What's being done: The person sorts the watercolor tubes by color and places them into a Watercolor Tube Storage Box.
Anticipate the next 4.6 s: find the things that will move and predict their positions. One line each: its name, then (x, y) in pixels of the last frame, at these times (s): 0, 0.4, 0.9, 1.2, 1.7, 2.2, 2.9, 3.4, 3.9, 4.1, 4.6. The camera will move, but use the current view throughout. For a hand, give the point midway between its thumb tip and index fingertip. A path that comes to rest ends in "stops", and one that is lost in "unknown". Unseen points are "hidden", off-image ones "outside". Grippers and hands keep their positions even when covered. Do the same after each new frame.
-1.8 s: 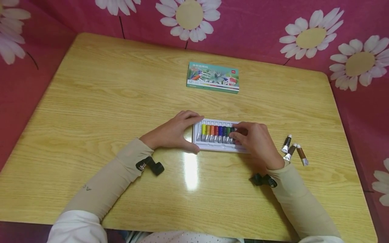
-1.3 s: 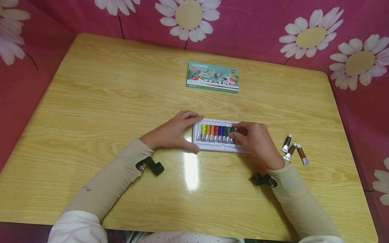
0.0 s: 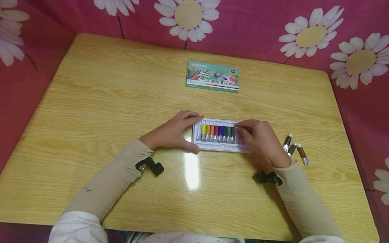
reddish-brown paint tube: (302, 154) (302, 154) (302, 154) (302, 154) (302, 154) (303, 153) (302, 151) (294, 138) (281, 131) (275, 128) (268, 124)
right hand: (238, 128) (244, 125) (263, 121) (276, 126) (291, 137) (295, 146) (295, 144) (285, 134) (273, 127) (268, 125) (263, 120)

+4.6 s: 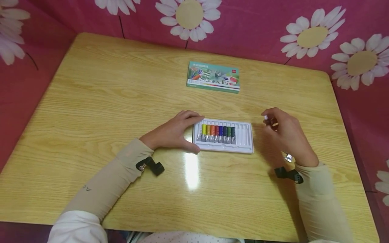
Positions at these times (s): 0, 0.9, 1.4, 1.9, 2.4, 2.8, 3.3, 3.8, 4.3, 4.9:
reddish-brown paint tube: (269, 124) (253, 127) (246, 127) (239, 131) stops
right hand: (263, 121) (247, 123) (242, 123) (238, 126) (237, 128) (237, 129) (237, 129) (237, 129) (243, 127) (258, 129)

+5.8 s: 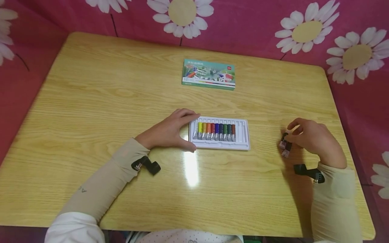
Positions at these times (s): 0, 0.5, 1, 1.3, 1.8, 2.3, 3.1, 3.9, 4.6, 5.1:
dark brown paint tube: (288, 147) (288, 147) (291, 142) (291, 132) (277, 124) (262, 119) (253, 115) (251, 112) (252, 111) (253, 109)
right hand: (284, 132) (286, 143) (287, 138) (285, 127) (271, 121) (258, 117) (250, 113) (248, 113) (248, 110) (249, 109)

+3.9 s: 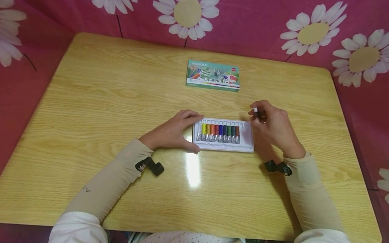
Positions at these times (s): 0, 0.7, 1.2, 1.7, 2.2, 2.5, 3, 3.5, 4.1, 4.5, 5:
dark brown paint tube: (257, 115) (258, 113) (259, 112) (259, 112) (259, 115) (254, 115) (250, 119) (246, 124) (242, 130) stops
right hand: (253, 115) (252, 112) (253, 111) (254, 110) (251, 113) (249, 113) (248, 118) (245, 121) (242, 126) stops

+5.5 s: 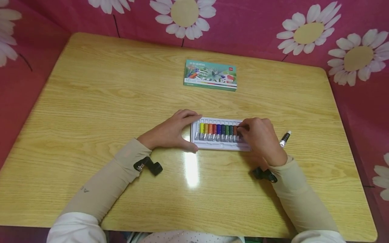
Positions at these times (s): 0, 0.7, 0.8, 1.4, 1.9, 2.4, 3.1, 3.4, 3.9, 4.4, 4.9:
black paint tube: (285, 138) (285, 138) (285, 138) (285, 138) (284, 139) (283, 136) (272, 130) (262, 128) (247, 128) (244, 130) (243, 132)
right hand: (240, 128) (249, 122) (252, 120) (277, 122) (285, 132) (279, 134) (268, 126) (258, 125) (245, 124) (243, 128) (244, 129)

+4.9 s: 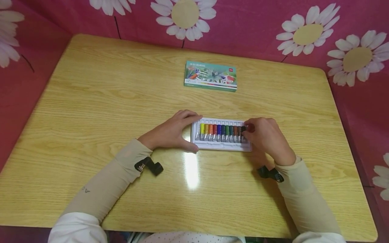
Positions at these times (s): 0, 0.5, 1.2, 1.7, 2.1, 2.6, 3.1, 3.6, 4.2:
white plastic paint tray: (222, 135) (222, 135) (220, 135) (220, 137) (220, 137) (222, 135) (231, 124) (231, 119) (230, 120)
teal illustrated cardboard box sleeve: (210, 76) (210, 76) (210, 76) (210, 76) (213, 78) (198, 85) (173, 93) (173, 110) (175, 116)
right hand: (245, 130) (245, 129) (228, 134) (228, 136) (229, 137) (231, 136) (239, 129) (239, 125) (238, 125)

